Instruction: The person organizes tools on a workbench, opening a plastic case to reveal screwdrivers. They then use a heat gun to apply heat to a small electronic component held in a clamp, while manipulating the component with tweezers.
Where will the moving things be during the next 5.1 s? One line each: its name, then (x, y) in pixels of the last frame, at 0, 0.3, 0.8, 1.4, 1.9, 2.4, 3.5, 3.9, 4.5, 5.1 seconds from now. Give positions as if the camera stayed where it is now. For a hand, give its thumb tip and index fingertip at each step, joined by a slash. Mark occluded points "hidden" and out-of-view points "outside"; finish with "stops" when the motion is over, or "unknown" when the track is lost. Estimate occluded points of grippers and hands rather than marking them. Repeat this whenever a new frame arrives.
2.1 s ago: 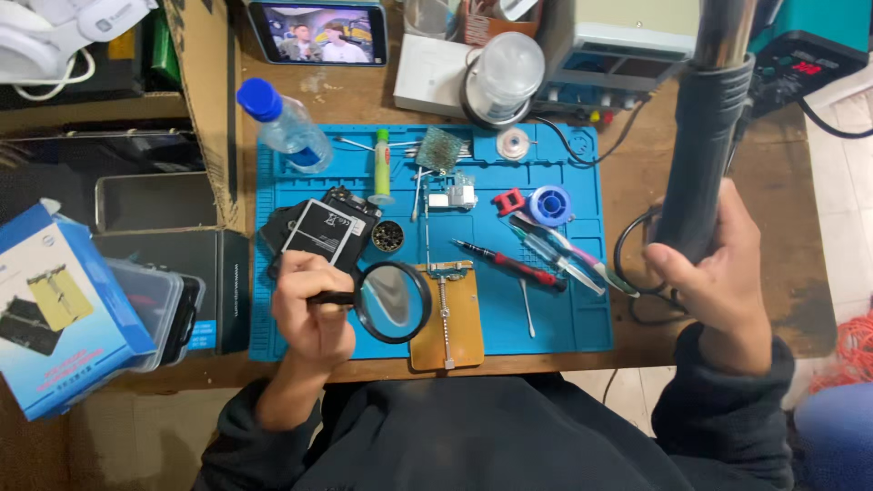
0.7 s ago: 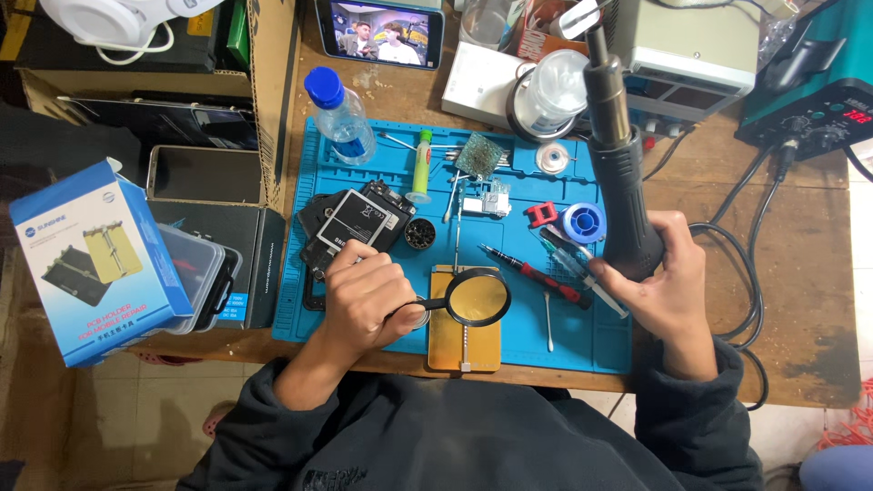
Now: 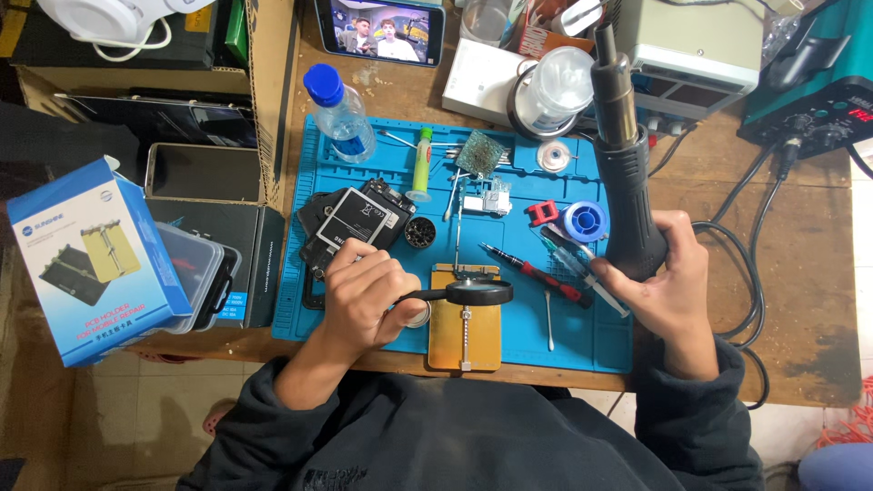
black hot air gun: (622, 158) (621, 158) (616, 159) (613, 161) (609, 161) (607, 162) (589, 186) (554, 199) (565, 195) (564, 193)
black magnifying glass: (467, 293) (467, 292) (467, 292) (468, 293) (466, 291) (461, 292) (436, 304) (432, 319) (410, 305) (418, 289)
left hand: (425, 315)/(417, 291) (423, 308)/(419, 284) (426, 307)/(422, 282) (427, 311)/(419, 289) (427, 315)/(415, 294) (423, 314)/(415, 291) (411, 313)/(406, 286) (420, 316)/(409, 295) (402, 314)/(406, 293) (386, 308)/(398, 280)
right hand: (596, 260)/(637, 224) (595, 261)/(637, 224) (595, 261)/(636, 223) (594, 262)/(636, 223) (593, 263)/(633, 222) (593, 265)/(633, 224) (582, 268)/(617, 231) (562, 272)/(597, 235) (571, 270)/(608, 234) (569, 267)/(606, 233)

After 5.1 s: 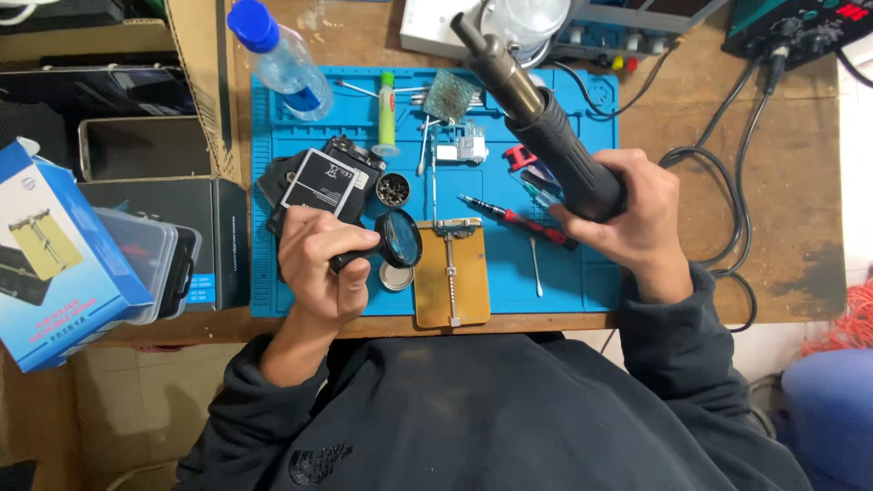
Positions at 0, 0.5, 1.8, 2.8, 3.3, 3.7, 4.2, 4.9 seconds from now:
black hot air gun: (543, 125) (558, 135) (541, 139) (554, 135) (597, 131) (482, 206) (422, 256) (410, 271)
black magnifying glass: (390, 241) (299, 268) (330, 185) (345, 187) stops
left hand: (361, 266)/(372, 237) (227, 254)/(266, 243) (307, 209)/(283, 219) (340, 215)/(323, 202) (455, 247)/(491, 238) (540, 257)/(541, 191) (469, 279)/(481, 237) (456, 293)/(468, 247)
right hand: (554, 205)/(589, 164) (561, 209)/(600, 170) (558, 211)/(598, 172) (563, 210)/(601, 169) (570, 220)/(620, 168) (537, 259)/(553, 208) (458, 91)/(451, 49) outside

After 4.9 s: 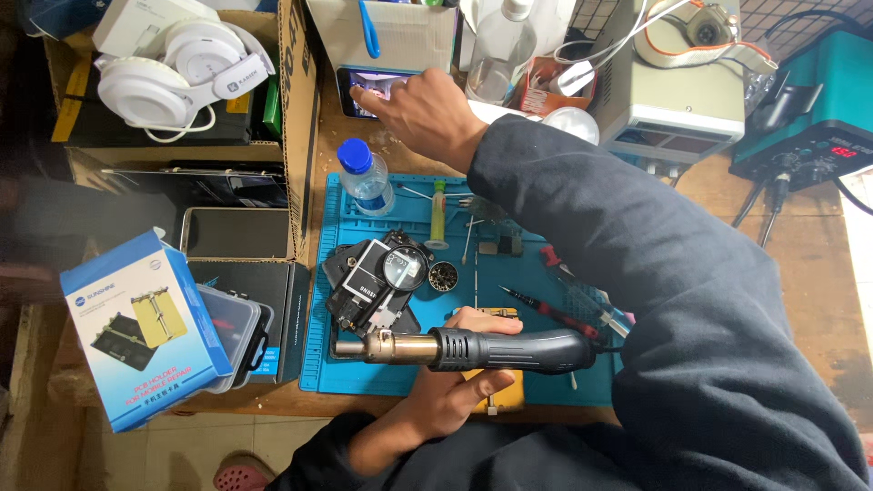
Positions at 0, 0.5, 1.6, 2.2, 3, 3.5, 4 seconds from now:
right hand: (385, 112)/(355, 82) (376, 91)/(349, 70) (389, 108)/(356, 87) (384, 70)/(377, 36) (497, 205)/(502, 174) (621, 460)/(592, 439) (521, 420)/(497, 412)

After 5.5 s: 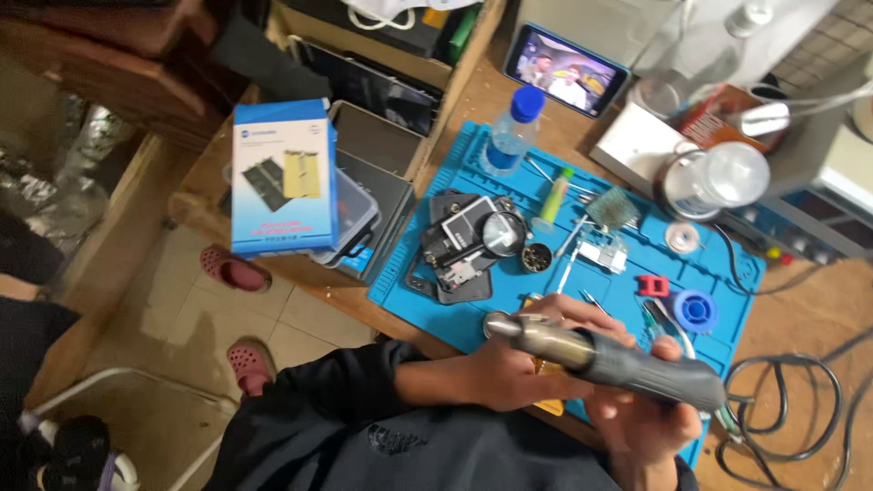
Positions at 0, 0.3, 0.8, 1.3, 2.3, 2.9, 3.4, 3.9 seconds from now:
black hot air gun: (600, 359) (642, 356) (655, 345) (611, 352) (597, 353) stops
blue and white PCB holder box: (284, 177) (284, 177) (284, 177) (310, 173) (385, 152) stops
plastic tool case with clear lid: (348, 218) (348, 218) (348, 218) (348, 218) (304, 191) stops
left hand: (595, 386)/(619, 340) (539, 423)/(558, 414) (346, 266)/(270, 197) (352, 243)/(302, 199) (365, 232)/(324, 185) (365, 231)/(341, 194) (367, 247)/(354, 186) (371, 235)/(349, 188)
right hand: (688, 404)/(664, 350) (713, 415)/(694, 358) (721, 407)/(702, 344) (696, 405)/(675, 351) (691, 406)/(663, 355) stops

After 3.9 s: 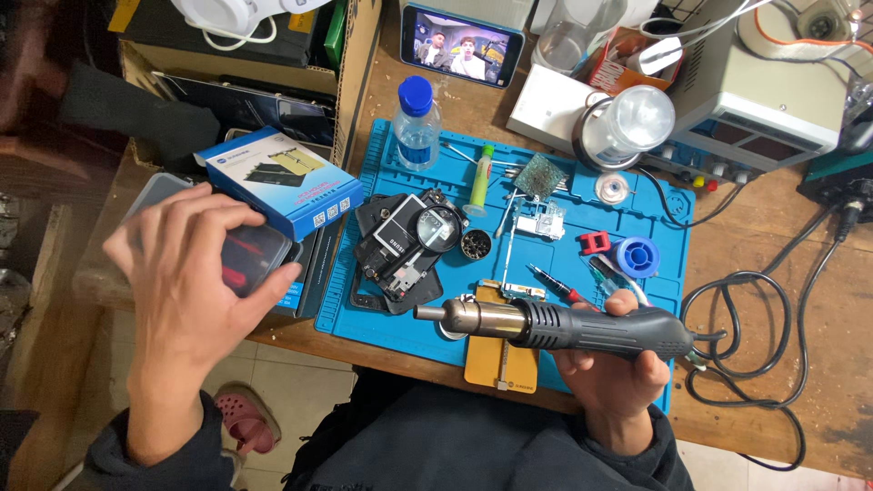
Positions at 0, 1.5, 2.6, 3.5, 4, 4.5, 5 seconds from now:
black hot air gun: (551, 326) (562, 316) (558, 305) (561, 288) (560, 300) stops
blue and white PCB holder box: (281, 179) (209, 105) (163, 70) (254, 90) (264, 115) (267, 108) (267, 108)
plastic tool case with clear lid: (211, 239) (207, 248) (207, 248) (207, 248) (207, 248) (207, 248) (221, 255)
left hand: (294, 266)/(255, 223) (179, 125)/(144, 77) (128, 151)/(99, 74) (215, 144)/(230, 115) (218, 147)/(212, 108) (175, 222)/(201, 189) (183, 285)/(222, 189)
right hand: (646, 354)/(610, 312) (655, 343)/(617, 297) (649, 330)/(609, 287) (644, 309)/(612, 271) (635, 319)/(602, 283) (642, 320)/(606, 282) (643, 325)/(605, 281)

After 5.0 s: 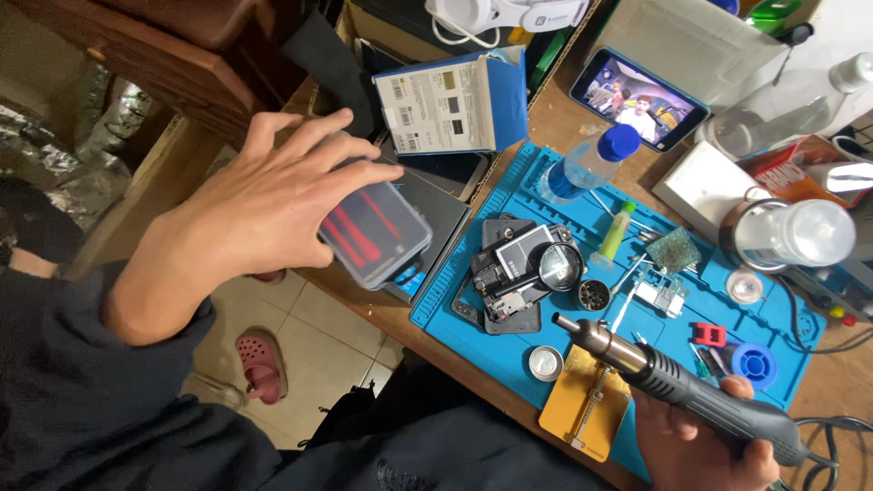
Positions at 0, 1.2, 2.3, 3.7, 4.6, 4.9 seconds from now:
black hot air gun: (675, 385) (669, 387) (674, 389) (674, 400) stops
plastic tool case with clear lid: (368, 225) (403, 239) (403, 227) (402, 227) (406, 219) (400, 214)
left hand: (321, 239)/(394, 166) (409, 278)/(416, 233) (399, 239)/(407, 218) (397, 219)/(373, 234) (447, 236)/(424, 222) (452, 228)/(433, 227)
right hand: (762, 445)/(730, 385) (762, 449)/(725, 389) (763, 445)/(727, 387) (767, 459)/(729, 399) stops

